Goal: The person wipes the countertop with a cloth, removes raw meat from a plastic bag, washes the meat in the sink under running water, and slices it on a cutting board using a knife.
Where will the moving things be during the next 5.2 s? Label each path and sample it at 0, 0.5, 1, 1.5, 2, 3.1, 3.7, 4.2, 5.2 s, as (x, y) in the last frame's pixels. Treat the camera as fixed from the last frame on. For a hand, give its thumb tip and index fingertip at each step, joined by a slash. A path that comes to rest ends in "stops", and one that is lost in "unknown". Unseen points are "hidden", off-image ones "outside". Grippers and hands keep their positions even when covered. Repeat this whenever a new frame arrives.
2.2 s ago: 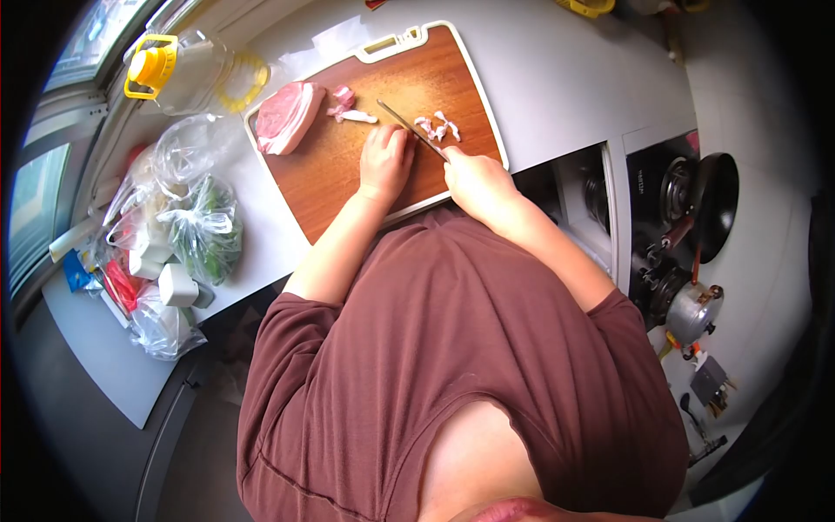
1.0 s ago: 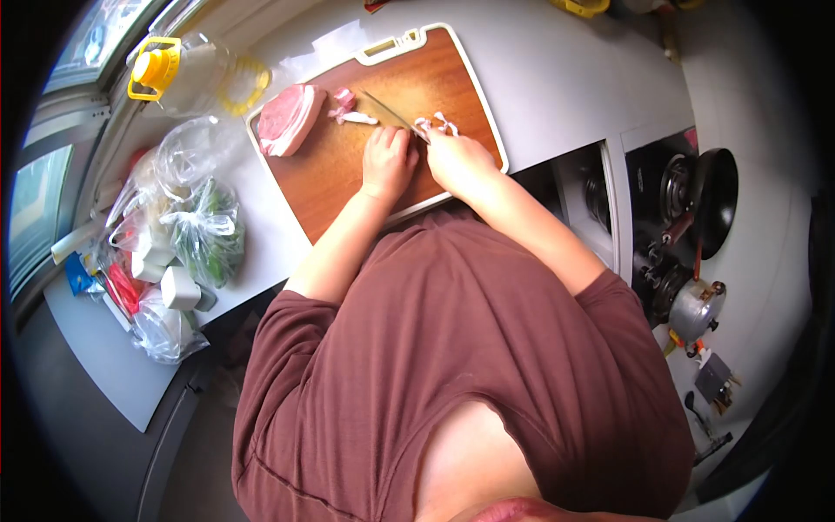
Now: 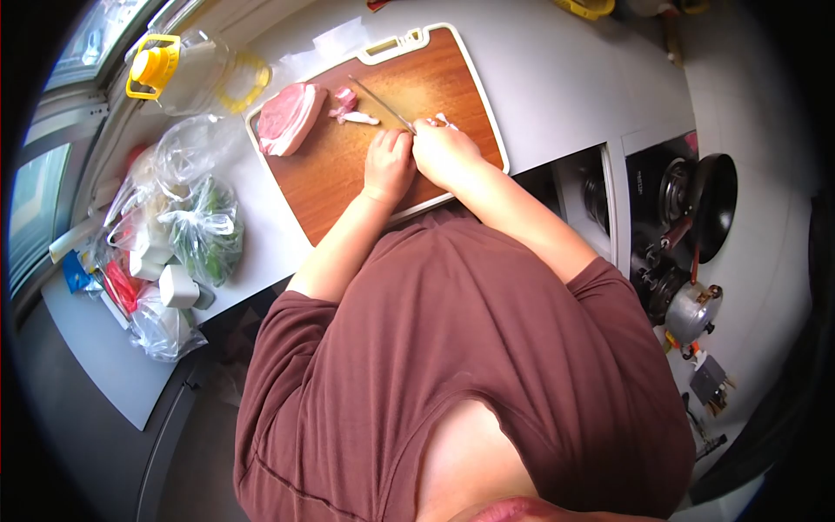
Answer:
cleaver with wooden handle: (388, 108) (421, 121) (412, 128) (399, 120) (406, 129) (405, 119) (406, 118) (390, 91) (422, 108)
long white strip of pork rind: (360, 117) (360, 117) (360, 117) (360, 117) (360, 117) (360, 117) (360, 117) (360, 117) (377, 114)
left hand: (413, 146)/(411, 140) (408, 139)/(403, 137) (407, 143)/(404, 139) (404, 142)/(399, 138) (402, 145)/(398, 141) (404, 134)/(396, 132) (407, 129)/(399, 128) (411, 135)/(404, 129) (371, 122)/(367, 116)
right hand: (426, 139)/(423, 130) (456, 163)/(457, 155) (449, 167)/(446, 160) (435, 152)/(435, 145) (438, 165)/(439, 157) (440, 162)/(441, 152) (447, 154)/(443, 142) (419, 123)/(422, 122) (450, 145)/(446, 139)

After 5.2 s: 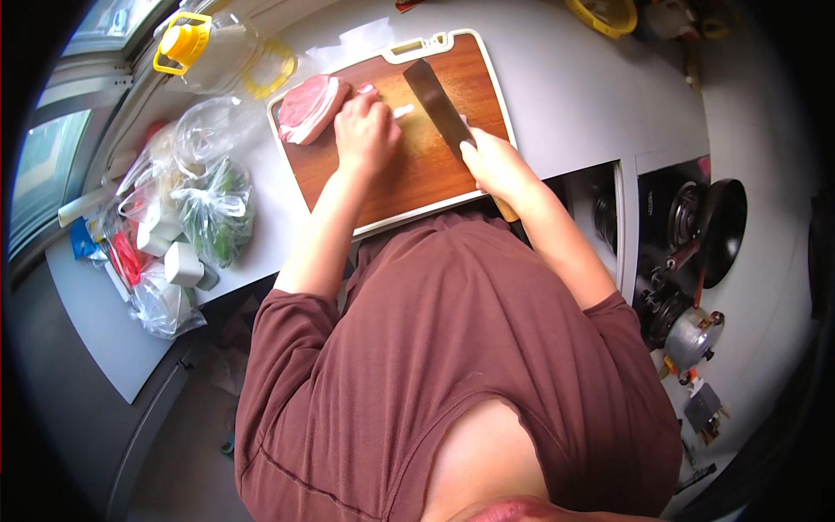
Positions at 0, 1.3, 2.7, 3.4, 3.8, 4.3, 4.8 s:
cleaver with wooden handle: (442, 110) (416, 139) (387, 125) (412, 131) (400, 119) (410, 132) (418, 124)
long white strip of pork rind: (398, 112) (401, 135) hidden (402, 131) (412, 140) stops
left hand: (391, 120)/(387, 112) (410, 157)/(415, 146) stops
right hand: (466, 147)/(463, 143) (465, 168)/(460, 157) (432, 144)/(434, 140) (454, 148)/(455, 147) (441, 136)/(443, 134) (452, 159)/(452, 153) (459, 159)/(459, 151)

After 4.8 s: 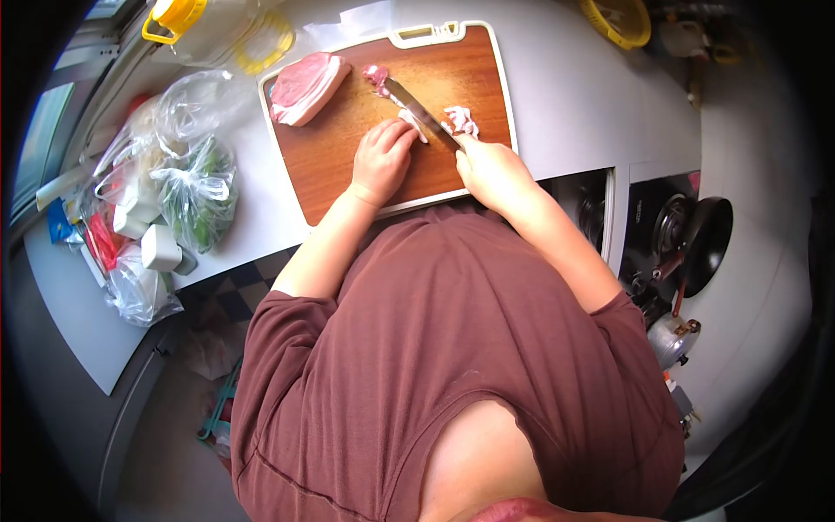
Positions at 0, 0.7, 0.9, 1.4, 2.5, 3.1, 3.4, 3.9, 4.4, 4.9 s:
cleaver with wooden handle: (423, 115) (420, 122) (420, 120) (401, 105) (394, 98) (395, 88) (407, 107) (415, 99) (419, 115) (415, 135)
long white strip of pork rind: (414, 125) (422, 129) (422, 129) (419, 129) hidden hidden hidden (415, 137) (414, 142) (418, 148)
left hand: (404, 148)/(415, 132) (412, 134)/(413, 129) (412, 133)/(412, 128) (410, 133)/(410, 129) (404, 133)/(407, 123) (412, 139)/(417, 129) (413, 137)/(414, 128) (409, 144)/(410, 137) (403, 170)/(416, 154) (401, 162)/(416, 146)
right hand: (463, 155)/(463, 147) (463, 162)/(462, 156) (461, 158)/(461, 153) (443, 139)/(442, 135) (435, 132)/(431, 126) (429, 125)/(427, 121) (445, 140)/(440, 133) (450, 137)/(450, 134) (460, 154)/(462, 155) (453, 175)/(456, 172)

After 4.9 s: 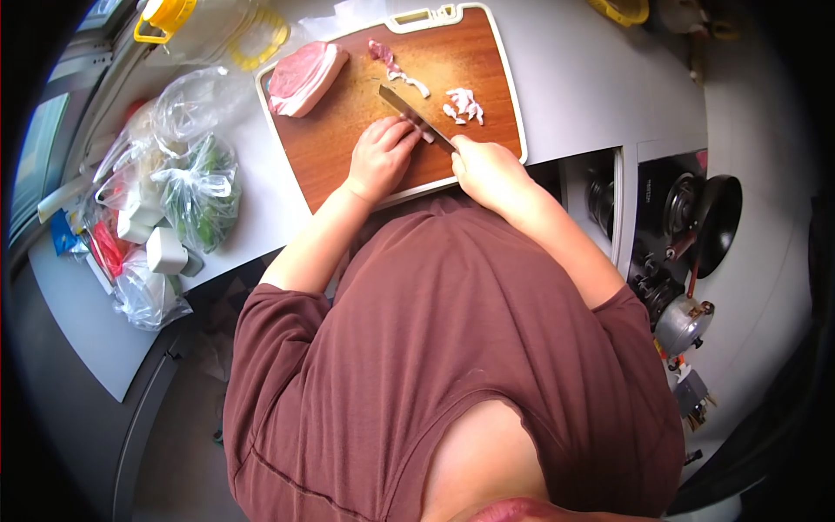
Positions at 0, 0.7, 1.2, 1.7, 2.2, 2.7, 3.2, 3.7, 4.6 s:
cleaver with wooden handle: (417, 119) (415, 116) (398, 101) (391, 99) (382, 89) (405, 76) (398, 91) (398, 88) (363, 60)
long white strip of pork rind: (421, 132) (420, 131) (414, 127) (409, 122) (404, 116) (400, 111) (402, 118) (401, 116) hidden
left hand: (404, 148)/(419, 130) (406, 137)/(413, 128) (404, 131)/(406, 123) (399, 126)/(400, 119) (403, 125)/(401, 118) (398, 121)/(396, 116) (391, 113)/(391, 107) (391, 110)/(389, 104) (387, 110)/(386, 102)
right hand: (459, 157)/(462, 155) (452, 154)/(456, 151) (438, 139)/(440, 138) (430, 137)/(436, 135) (419, 116)/(422, 117) (427, 106)/(434, 109) (430, 125)/(438, 126) (429, 122)/(438, 124) (400, 95)/(407, 98)

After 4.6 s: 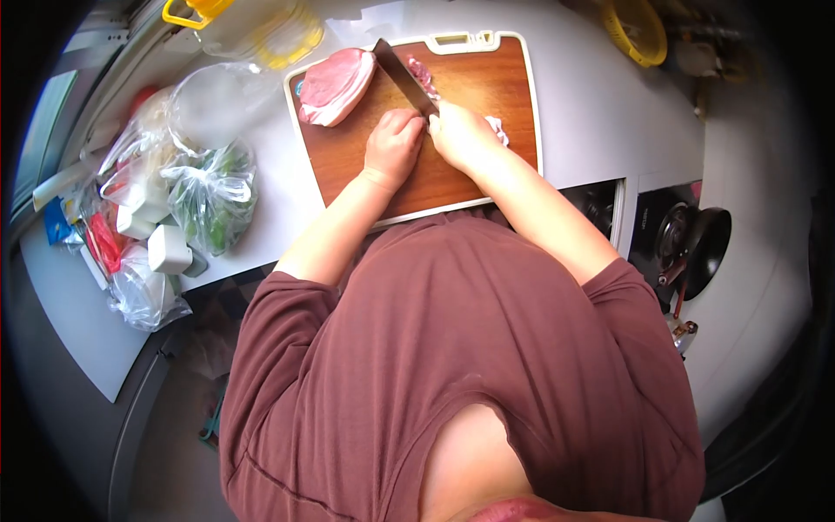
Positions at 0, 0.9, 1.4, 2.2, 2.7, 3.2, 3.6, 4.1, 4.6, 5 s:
cleaver with wooden handle: (406, 80) (416, 72) (426, 73) (452, 113) (458, 114) (481, 114) (494, 74) (479, 74) (463, 88) (508, 53)
long white strip of pork rind: hidden (428, 127) (432, 117) (437, 130) (437, 133) (434, 124) (441, 115) (433, 119) (435, 110) (437, 104)
left hand: (420, 131)/(421, 123) (423, 126)/(414, 109) (430, 120)/(419, 112) (422, 153)/(435, 136) (424, 126)/(422, 120) (431, 122)/(427, 119) (436, 121)/(431, 106) (430, 118)/(432, 109) (417, 91)/(444, 92) (437, 117)/(439, 96)
right hand: (440, 120)/(444, 123) (438, 112)/(441, 114) (453, 114)/(455, 112) (486, 157)/(485, 150) (492, 159)/(487, 143) (510, 156)/(507, 145) (520, 124)/(524, 96) (515, 123)/(502, 114) (498, 118)/(499, 129) (529, 96)/(529, 83)

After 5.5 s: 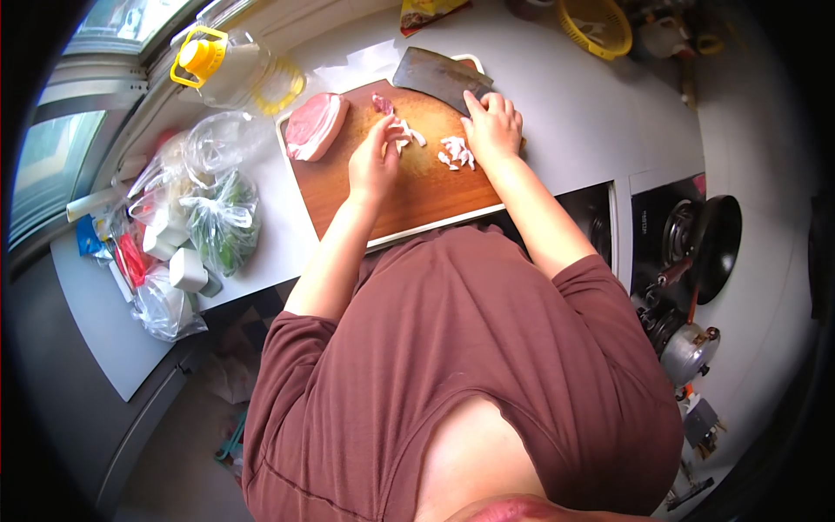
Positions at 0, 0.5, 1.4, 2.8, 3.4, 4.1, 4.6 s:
cleaver with wooden handle: (444, 80) (445, 80) (445, 80) (445, 80) (445, 80) (444, 80) (415, 148)
long white strip of pork rind: (395, 130) (399, 134) (424, 142) (544, 322) (425, 193) (403, 175) (403, 177)
left hand: (394, 142)/(391, 118) (389, 144)/(384, 119) (413, 148)/(417, 138) (534, 320)/(536, 316) (417, 185)/(413, 185) (390, 188)/(397, 175) (390, 180)/(391, 172)
right hand: (467, 115)/(468, 94) (413, 137)/(412, 133) (439, 146)/(436, 139) (556, 329)/(548, 326) (441, 198)/(441, 200) (484, 121)/(478, 94) (455, 183)/(447, 166)

